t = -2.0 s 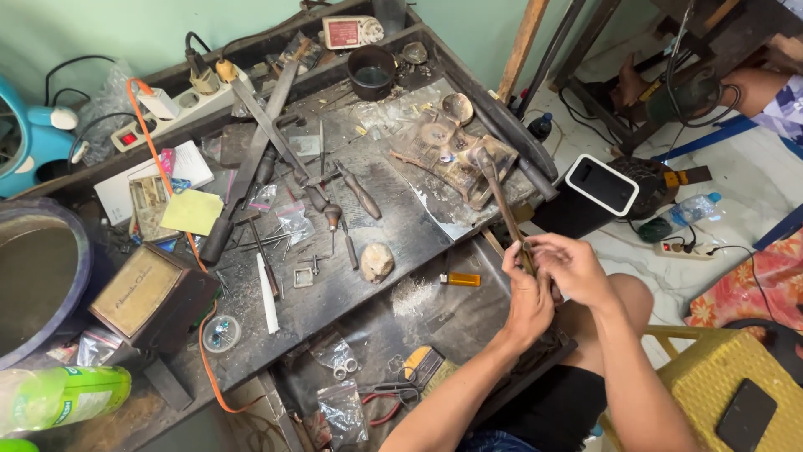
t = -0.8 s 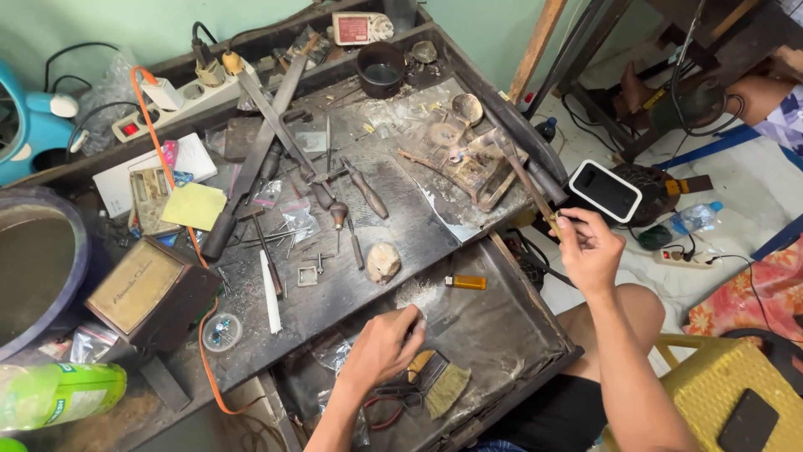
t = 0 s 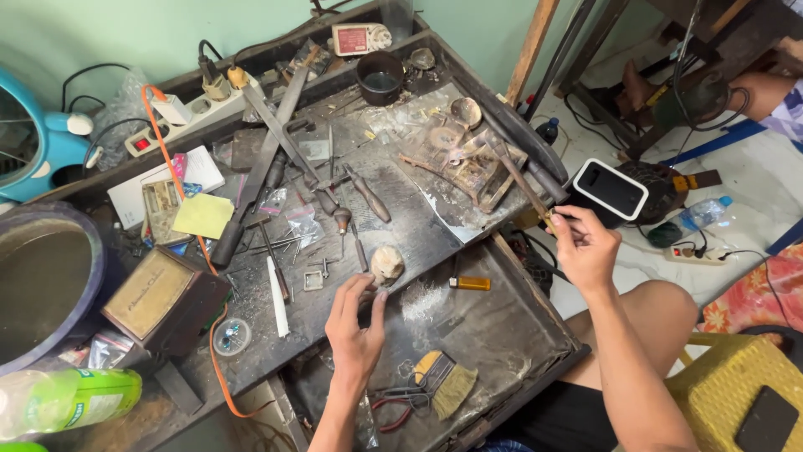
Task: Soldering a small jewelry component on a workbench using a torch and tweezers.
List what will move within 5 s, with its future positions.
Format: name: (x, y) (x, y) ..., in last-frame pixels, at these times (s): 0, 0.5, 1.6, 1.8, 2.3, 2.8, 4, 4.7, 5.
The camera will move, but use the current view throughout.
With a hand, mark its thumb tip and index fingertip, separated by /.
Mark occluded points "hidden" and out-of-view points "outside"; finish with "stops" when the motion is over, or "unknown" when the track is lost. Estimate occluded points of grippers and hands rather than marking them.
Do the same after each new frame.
left hand: (380, 293)/(373, 279) (388, 297)/(374, 270) (386, 296)/(374, 270) (388, 299)/(384, 282) (401, 307)/(383, 333) (398, 315)/(416, 291) (406, 323)/(423, 290) (403, 319)/(417, 285) (402, 318)/(416, 283)

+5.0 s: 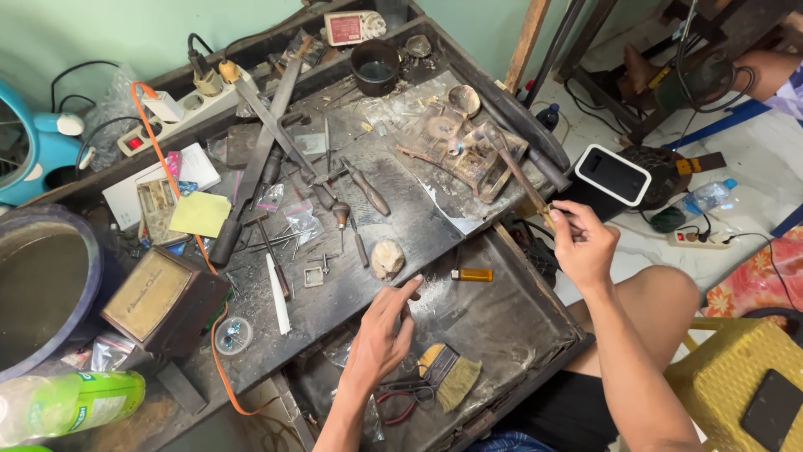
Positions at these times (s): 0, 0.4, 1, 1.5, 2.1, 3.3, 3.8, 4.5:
left hand: (405, 312)/(418, 276) (420, 310)/(418, 279) (415, 310)/(395, 330) (407, 322)/(405, 327) (420, 330)/(411, 337) (409, 319)/(406, 326) (414, 320)/(413, 317) (409, 319)/(408, 314)

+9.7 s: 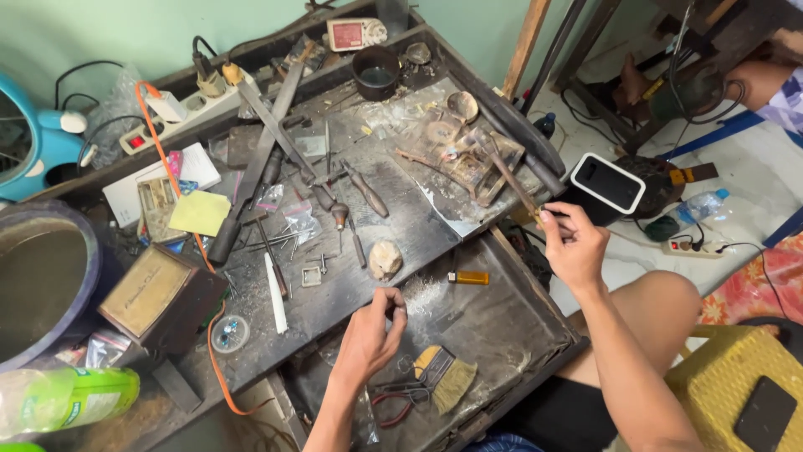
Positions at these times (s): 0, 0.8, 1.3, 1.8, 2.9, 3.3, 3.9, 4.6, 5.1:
left hand: (400, 312)/(398, 308) (404, 310)/(397, 307) (408, 312)/(403, 310) (408, 311)/(403, 310) (400, 308)/(397, 304) (409, 308)/(397, 303) (409, 307)/(395, 295) (409, 304)/(395, 276) (410, 306)/(397, 274)

